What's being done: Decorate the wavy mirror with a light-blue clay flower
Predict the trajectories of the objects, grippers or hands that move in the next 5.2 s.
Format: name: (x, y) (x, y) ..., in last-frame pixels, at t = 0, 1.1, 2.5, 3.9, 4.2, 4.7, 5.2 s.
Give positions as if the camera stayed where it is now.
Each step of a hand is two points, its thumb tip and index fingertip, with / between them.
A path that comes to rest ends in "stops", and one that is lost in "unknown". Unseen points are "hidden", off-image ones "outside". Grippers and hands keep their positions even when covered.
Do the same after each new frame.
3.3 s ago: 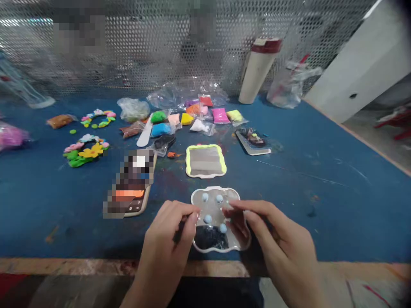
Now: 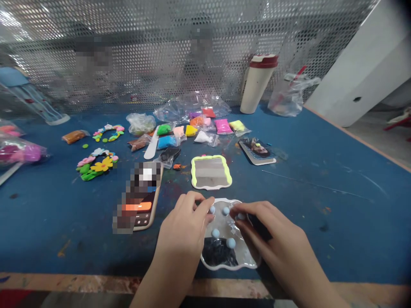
light-blue clay ball: (213, 210) (214, 212) (215, 210) (220, 214) stops
light-blue clay ball: (241, 216) (239, 219) (252, 214) (235, 213) (236, 214) (236, 211) (241, 211)
left hand: (203, 212)/(212, 202) (208, 215)/(214, 208) (214, 212)/(215, 211) (215, 214)/(220, 214) (216, 215)/(220, 215) (214, 216)/(218, 214) (213, 216)/(219, 217)
right hand: (244, 220)/(233, 212) (244, 220)/(236, 214) (253, 216)/(248, 215) (239, 216)/(235, 217) (242, 217)/(236, 212) stops

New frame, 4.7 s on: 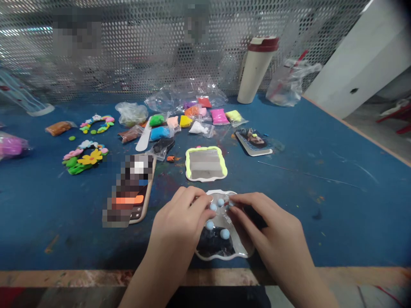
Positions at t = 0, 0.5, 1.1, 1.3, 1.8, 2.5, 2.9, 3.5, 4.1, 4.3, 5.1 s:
light-blue clay ball: (209, 224) (209, 224) (209, 224) (209, 224) (209, 224) (210, 226) (212, 225) (218, 218) (216, 218) (217, 217) (219, 213)
light-blue clay ball: (225, 234) (225, 234) (225, 234) (225, 234) (225, 234) (225, 234) (227, 225) (228, 218) (229, 218) (229, 217) (226, 215)
left hand: (208, 208)/(212, 206) (206, 208)/(213, 209) (209, 209)/(213, 208) (210, 208)/(213, 206) (212, 207)/(214, 208) (197, 220)/(204, 219) (203, 225)/(212, 226) (210, 222)/(217, 219) (204, 217)/(211, 217) (204, 216)/(210, 220) (210, 211)/(208, 215)
right hand: (236, 207)/(230, 205) (237, 207)/(231, 206) (234, 209)/(231, 210) (233, 208)/(229, 206) (230, 208)/(227, 206) (236, 224)/(232, 223) (234, 226)/(225, 225) (235, 223)/(231, 219) (236, 221)/(234, 215) (234, 221)/(233, 216) (228, 219)/(229, 210)

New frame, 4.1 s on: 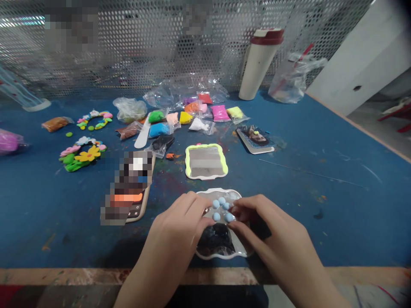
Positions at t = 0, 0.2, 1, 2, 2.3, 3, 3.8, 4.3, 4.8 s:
left hand: (204, 215)/(211, 215) (204, 214)/(210, 219) (210, 210)/(208, 214) (208, 211)/(216, 196) (209, 212)/(220, 200) (207, 212)/(217, 199) (210, 217)/(212, 200) (208, 218)/(213, 201) (209, 220)/(214, 204)
right hand: (236, 220)/(235, 214) (234, 220)/(234, 215) (229, 217)/(230, 209) (230, 212)/(219, 197) (230, 211)/(218, 202) (227, 210)/(216, 201) (244, 210)/(231, 198) (269, 185)/(261, 176) (288, 166)/(286, 166)

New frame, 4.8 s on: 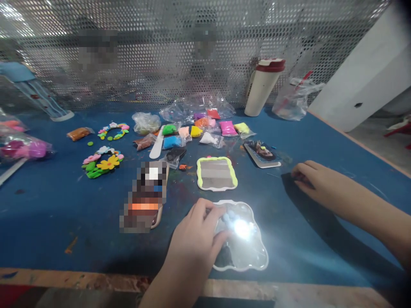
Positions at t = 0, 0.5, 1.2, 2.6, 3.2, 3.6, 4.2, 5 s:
thin metal wire: hidden hidden hidden hidden (325, 172) (306, 168) (285, 143) (269, 161)
left hand: (222, 231)/(226, 215) (219, 230)/(226, 214) (218, 230)/(223, 211) (219, 229)/(222, 213) (220, 229)/(221, 214) (238, 221)/(236, 202) (225, 210)/(233, 218) (227, 232)/(229, 206)
right hand: (296, 181)/(293, 181) (297, 177)/(296, 175) (281, 180)/(281, 177) unknown

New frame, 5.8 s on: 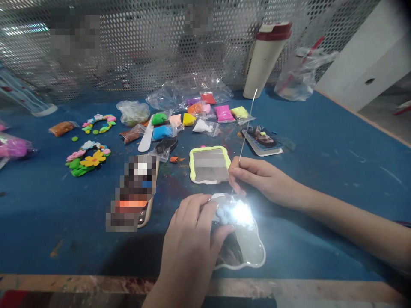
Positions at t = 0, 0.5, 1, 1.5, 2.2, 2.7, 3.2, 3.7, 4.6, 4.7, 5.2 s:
thin metal wire: (243, 145) (259, 143) (261, 153) (259, 152) (273, 149) (271, 150) (259, 154) (255, 151) stops
left hand: (219, 222)/(220, 207) (217, 223)/(224, 209) (227, 229)/(217, 201) (224, 228)/(220, 204) (226, 229)/(223, 202) (214, 220)/(225, 208) (228, 229)/(222, 202) (228, 226)/(223, 201) stops
right hand: (229, 168)/(238, 185) (240, 167)/(246, 182) (238, 173)/(239, 187) (233, 180)/(239, 190) (244, 171)/(246, 181) (241, 174)/(245, 183) (237, 184)/(243, 198) (234, 184)/(241, 198) (232, 187)/(238, 199) stops

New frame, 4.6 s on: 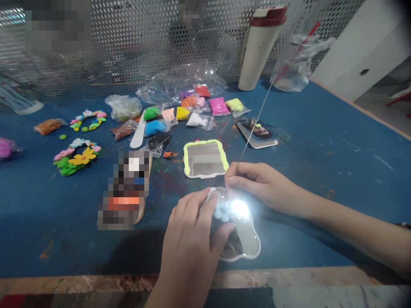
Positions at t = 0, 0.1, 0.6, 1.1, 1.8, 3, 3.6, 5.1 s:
thin metal wire: (249, 141) (248, 141) (251, 141) (253, 139) (260, 144) (242, 145) (235, 147) (248, 143)
right hand: (225, 180)/(232, 192) (225, 180)/(231, 191) (225, 181)/(230, 194) (231, 171)/(236, 185) (229, 173)/(229, 192) (224, 183)/(231, 193) (220, 179)/(228, 190) (227, 182)/(232, 192)

